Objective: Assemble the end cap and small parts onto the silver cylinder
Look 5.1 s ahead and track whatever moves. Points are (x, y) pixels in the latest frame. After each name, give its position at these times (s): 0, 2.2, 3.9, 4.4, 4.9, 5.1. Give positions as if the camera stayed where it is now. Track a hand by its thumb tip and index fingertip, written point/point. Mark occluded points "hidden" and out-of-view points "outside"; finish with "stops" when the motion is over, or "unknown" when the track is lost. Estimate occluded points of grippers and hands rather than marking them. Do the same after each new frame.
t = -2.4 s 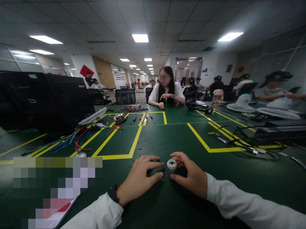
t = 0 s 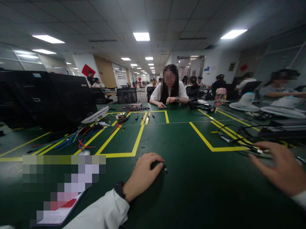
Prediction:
silver metal cylinder: hidden (278, 165) (278, 165) (269, 156) (261, 149) (201, 149)

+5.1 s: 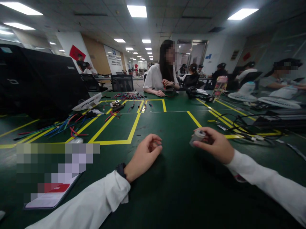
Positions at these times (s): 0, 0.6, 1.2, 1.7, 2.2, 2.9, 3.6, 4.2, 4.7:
silver metal cylinder: (198, 137) (170, 148) (175, 139) (171, 139) (169, 144) (176, 136) (167, 149) (175, 148) (193, 142)
left hand: (162, 147)/(162, 141) (169, 154)/(167, 142) (159, 141)/(160, 140) (169, 155)/(165, 139) (166, 152)/(166, 142) (163, 149)/(163, 138) (167, 146)/(168, 145) (160, 154)/(164, 147) (156, 149)/(160, 145)
right hand: (195, 144)/(195, 131) (168, 165)/(168, 141) (176, 134)/(171, 137) (172, 147)/(177, 136) (172, 154)/(171, 143) (177, 134)/(173, 134) (166, 157)/(166, 141) (177, 156)/(173, 141) (196, 144)/(189, 133)

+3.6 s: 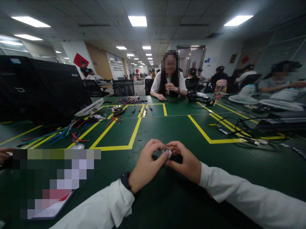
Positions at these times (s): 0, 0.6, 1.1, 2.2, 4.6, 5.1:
silver metal cylinder: (167, 156) (176, 155) (193, 149) (272, 154) stops
left hand: (168, 151)/(169, 151) (161, 160)/(165, 153) (157, 155)/(160, 150) (151, 150)/(158, 145) (151, 148)/(155, 144) (151, 148)/(154, 143)
right hand: (167, 163)/(167, 147) (178, 162)/(174, 147) (197, 149)/(190, 138) (227, 157)/(223, 145) unknown

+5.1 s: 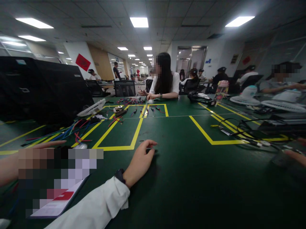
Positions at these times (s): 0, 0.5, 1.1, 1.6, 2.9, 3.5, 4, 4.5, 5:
silver metal cylinder: (282, 158) (281, 156) (181, 149) (170, 154) (175, 152) (172, 157) (172, 156) (168, 156) (168, 157)
small metal ring: hidden hidden hidden hidden hidden hidden (171, 146) (175, 151) (178, 155)
left hand: (153, 149)/(156, 144) (154, 149)/(157, 144) (156, 146)/(157, 144) (169, 163)/(170, 151) (163, 146)/(169, 146) (170, 156)/(169, 145) (172, 165)/(173, 151) (166, 160)/(165, 146) (154, 145)/(154, 140)

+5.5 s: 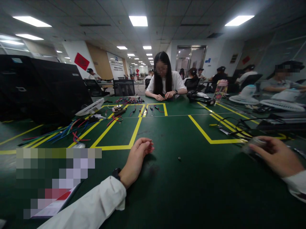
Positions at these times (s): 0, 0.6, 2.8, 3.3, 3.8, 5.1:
silver metal cylinder: (254, 146) (271, 154) stops
left hand: (149, 142)/(151, 141) (142, 142)/(145, 144) (143, 142)/(145, 146) (142, 142)/(145, 146) (143, 141)/(146, 146) (136, 143)/(131, 156)

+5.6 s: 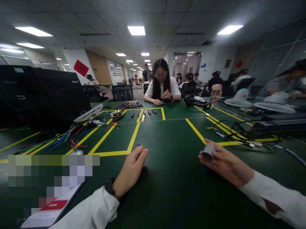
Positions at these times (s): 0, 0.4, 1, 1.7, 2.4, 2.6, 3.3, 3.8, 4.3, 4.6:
silver metal cylinder: (208, 151) (171, 158) (163, 151) (170, 156) (168, 159) (168, 160) (215, 147) (258, 152) stops
small metal ring: hidden hidden hidden hidden hidden (165, 148) (163, 157) (161, 162) (161, 162) hidden
left hand: (148, 151)/(143, 160) (159, 165)/(159, 157) (161, 157)/(160, 151) (168, 163)/(171, 158) (168, 152)/(168, 153) (163, 150)/(165, 150) (161, 163)/(164, 158) (161, 155)/(162, 153) (149, 144)/(152, 142) (150, 144)/(151, 142)
right hand: (212, 151)/(206, 140) (173, 153)/(164, 151) (175, 164)/(171, 142) (172, 166)/(169, 150) (168, 170)/(168, 147) (170, 169)/(169, 149) (209, 153)/(210, 139) (254, 153)/(262, 144) (167, 167)/(165, 159) (172, 160)/(171, 160)

